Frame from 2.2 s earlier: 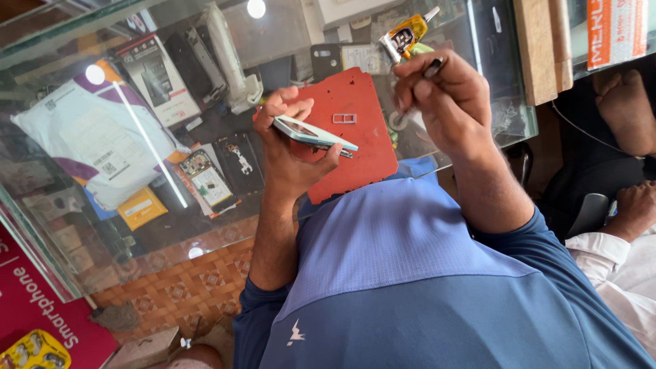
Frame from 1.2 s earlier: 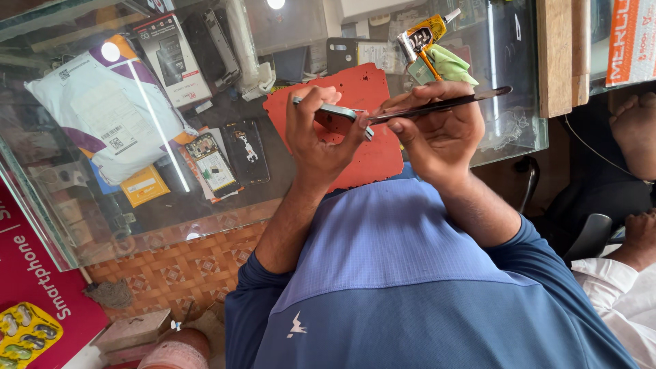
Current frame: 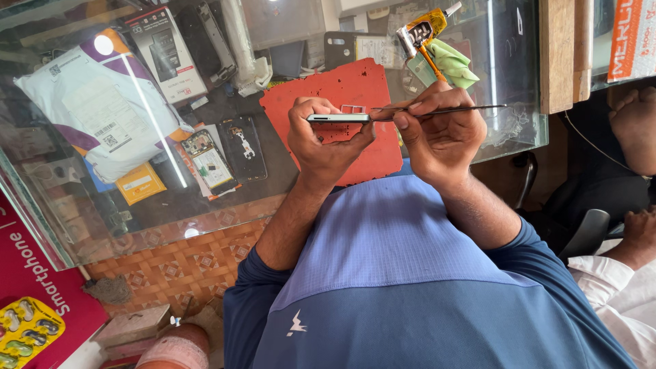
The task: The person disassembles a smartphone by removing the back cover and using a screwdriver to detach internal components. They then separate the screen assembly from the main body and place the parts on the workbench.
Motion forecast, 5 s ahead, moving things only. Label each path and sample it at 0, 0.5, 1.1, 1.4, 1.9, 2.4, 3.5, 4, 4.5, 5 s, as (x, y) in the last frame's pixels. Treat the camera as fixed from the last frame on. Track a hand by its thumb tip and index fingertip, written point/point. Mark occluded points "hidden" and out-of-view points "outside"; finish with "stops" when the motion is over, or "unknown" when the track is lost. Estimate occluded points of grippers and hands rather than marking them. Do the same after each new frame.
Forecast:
smartphone main body: (339, 121) (340, 119) (332, 121) (330, 118) (332, 122) (338, 123) (338, 126) (337, 124) (336, 119) (286, 134)
mint green phone back cover: (339, 117) (341, 116) (333, 117) (331, 114) (332, 119) (338, 119) (338, 122) (337, 120) (334, 113) (292, 118)
thin metal pry tool with black grip: (441, 108) (417, 156) (412, 149) (411, 149) (434, 118) (428, 126) (420, 149) (399, 152) (387, 138) (383, 106)
left hand: (373, 122)/(324, 109) (377, 123)/(325, 113) (371, 123)/(318, 111) (369, 119)/(314, 111) (368, 119)/(318, 113) (376, 125)/(323, 114) (374, 125)/(325, 112) (382, 141)/(329, 111) (378, 129)/(327, 102) (262, 125)/(234, 56)
right hand: (401, 115)/(419, 109) (384, 135)/(398, 145) (383, 128)/(398, 135) (382, 126)/(395, 133) (401, 121)/(415, 118) (394, 123)/(404, 128) (387, 131)/(402, 141) (370, 131)/(373, 139) (355, 122)/(365, 126) (362, 113)/(359, 111)

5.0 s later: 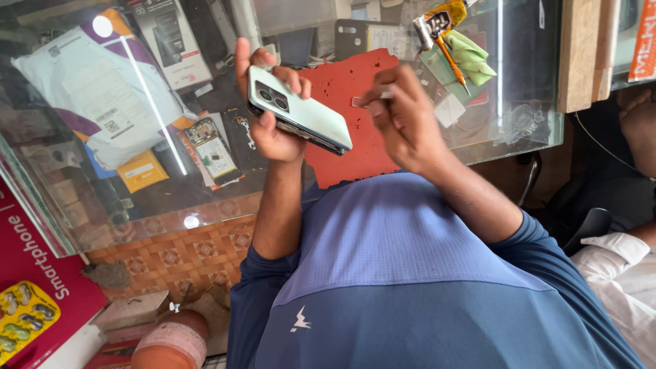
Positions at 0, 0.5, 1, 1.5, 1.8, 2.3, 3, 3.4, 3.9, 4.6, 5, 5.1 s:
smartphone main body: (295, 125) (296, 124) (293, 122) (290, 121) (295, 116) (311, 112) (320, 110) (318, 103) (315, 102) (317, 102) (321, 118) (321, 123)
mint green phone back cover: (301, 109) (301, 106) (305, 98) (306, 99) (302, 103) (311, 105) (305, 119) (300, 120) (297, 118) (288, 123) (297, 147) (297, 151)
thin metal pry tool with black grip: (398, 99) (345, 121) (349, 120) (349, 119) (348, 112) (348, 119) (348, 134) (352, 125) (348, 119) (352, 111) (356, 112) (357, 120)
left hand: (271, 116)/(243, 42) (257, 106)/(253, 44) (257, 100)/(254, 42) (238, 103)/(260, 54) (234, 98)/(257, 57) (305, 79)/(282, 63) (311, 98)/(280, 56) (301, 98)/(285, 54) (298, 96)/(286, 54) (275, 104)/(279, 55) (281, 123)/(271, 90) (282, 126)/(273, 93)
right hand: (375, 106)/(372, 103) (325, 146)/(317, 97) (328, 140)/(322, 96) (328, 144)/(326, 92) (318, 163)/(336, 83) (316, 142)/(342, 95) (331, 139)/(324, 114) (338, 125)/(329, 105) (338, 122)/(330, 103) (343, 116)/(339, 96) (349, 117)/(341, 95) (348, 121)/(341, 101)

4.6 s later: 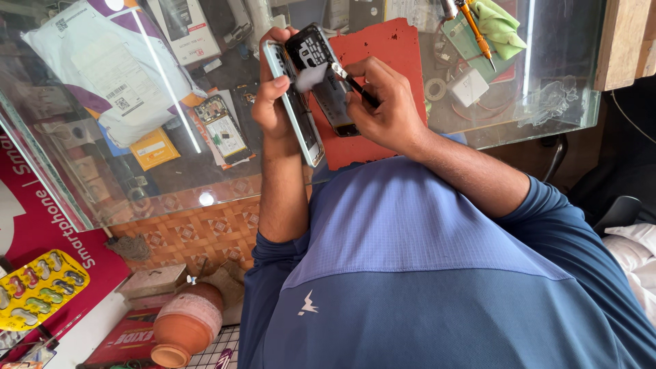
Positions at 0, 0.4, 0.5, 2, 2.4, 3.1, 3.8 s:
smartphone main body: (326, 81) (329, 98) (329, 103) (360, 97) (360, 97) (360, 97) (372, 97)
mint green phone back cover: (294, 104) (304, 129) (304, 133) (316, 113) (321, 106) (339, 82) (325, 71)
thin metal pry tool with black grip: (362, 91) (366, 92) (367, 100) (420, 81) (418, 90) (371, 109) (457, 68)
orange precision screwdriver: (478, 35) (478, 35) (478, 35) (478, 35) (478, 35) (478, 35) (460, 34)
small SIM card tray: (380, 84) (380, 84) (380, 84) (380, 84) (380, 84) (380, 84) (302, 85)
left hand: (281, 83)/(285, 29) (288, 103)/(278, 68) (289, 106)/(279, 71) (305, 83)/(294, 54) (315, 70)/(313, 50) (310, 72)/(303, 61) (373, 137)/(352, 85)
right hand: (353, 96)/(349, 74) (360, 98)/(351, 74) (358, 102)/(351, 80) (408, 85)/(422, 81) (404, 90)/(408, 92) (356, 113)/(363, 99) (457, 67)/(460, 51)

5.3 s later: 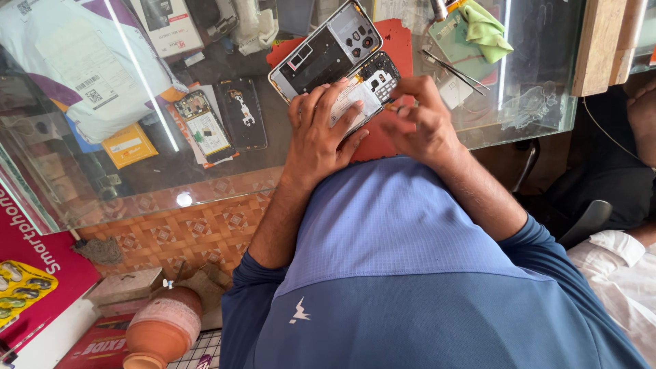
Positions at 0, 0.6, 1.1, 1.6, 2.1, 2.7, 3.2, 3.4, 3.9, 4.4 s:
orange precision screwdriver: (402, 105) (398, 89) (393, 87) (397, 92) hidden hidden (491, 53) (460, 71) (454, 76) (430, 75)
left hand: (366, 130)/(359, 102) (365, 129)/(361, 102) (361, 123)/(355, 102) (372, 115)/(370, 97) (380, 114)/(384, 94) (379, 115)/(380, 95) (373, 108)/(368, 108) (377, 102)/(374, 95) (369, 99)/(365, 95) (361, 101)/(354, 102)
right hand: (389, 111)/(404, 106) (386, 102)/(403, 82) (376, 105)/(392, 79) (387, 108)/(398, 79) (645, 75)/outside (653, 61)/outside (486, 65)/(485, 63) (450, 76)/(449, 74) (445, 79)/(447, 77) (433, 88)/(423, 77)

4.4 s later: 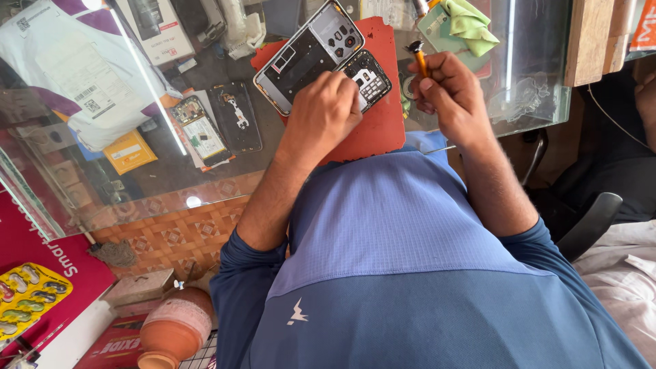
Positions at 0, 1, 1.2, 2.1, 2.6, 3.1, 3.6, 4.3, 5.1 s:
orange precision screwdriver: (422, 68) (418, 69) (417, 68) (402, 89) (399, 89) (387, 97) (394, 88) (392, 91) (439, 64)
left hand: (354, 97)/(347, 98) (365, 98)/(361, 95) (363, 96)/(359, 94) (320, 81)/(315, 73) (358, 105)/(335, 90) (359, 102)/(343, 105) (359, 94)/(349, 105) (361, 94)/(350, 103) (382, 96)/(380, 90)
right hand: (426, 81)/(416, 70) (421, 82)/(411, 74) (421, 81)/(411, 74) (396, 94)/(426, 80) (391, 92)/(415, 84) (383, 108)/(391, 99) (393, 92)/(403, 79) (390, 98)/(411, 82) (429, 74)/(471, 46)

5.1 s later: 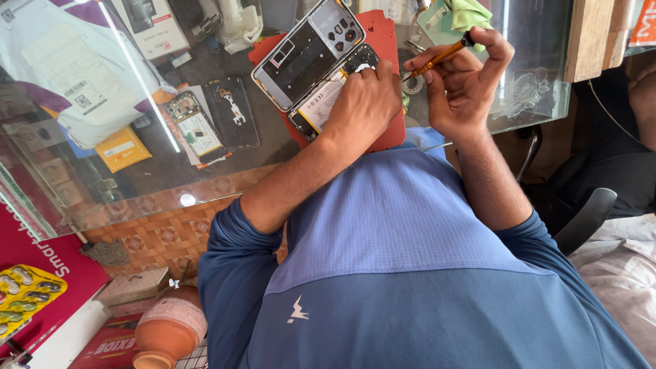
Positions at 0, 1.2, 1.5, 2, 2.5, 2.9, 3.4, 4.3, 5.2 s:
orange precision screwdriver: (439, 58) (419, 67) (405, 73) (406, 69) (411, 66) (407, 74) (425, 63) (460, 49) (402, 59)
left hand: (379, 91)/(377, 85) (306, 59)/(301, 54) (293, 60)/(291, 47) (296, 72)/(301, 63) (379, 104)/(381, 79) (379, 101)/(382, 77) (389, 85)/(389, 75) (390, 73)/(387, 68) (288, 61)/(282, 50)
right hand: (427, 69)/(471, 40) (407, 79)/(443, 56) (389, 93)/(405, 84) (401, 76)/(416, 62) (394, 77)/(423, 48) (401, 82)/(418, 63) (420, 73)/(453, 42) (445, 60)/(501, 26) (389, 67)/(416, 42)

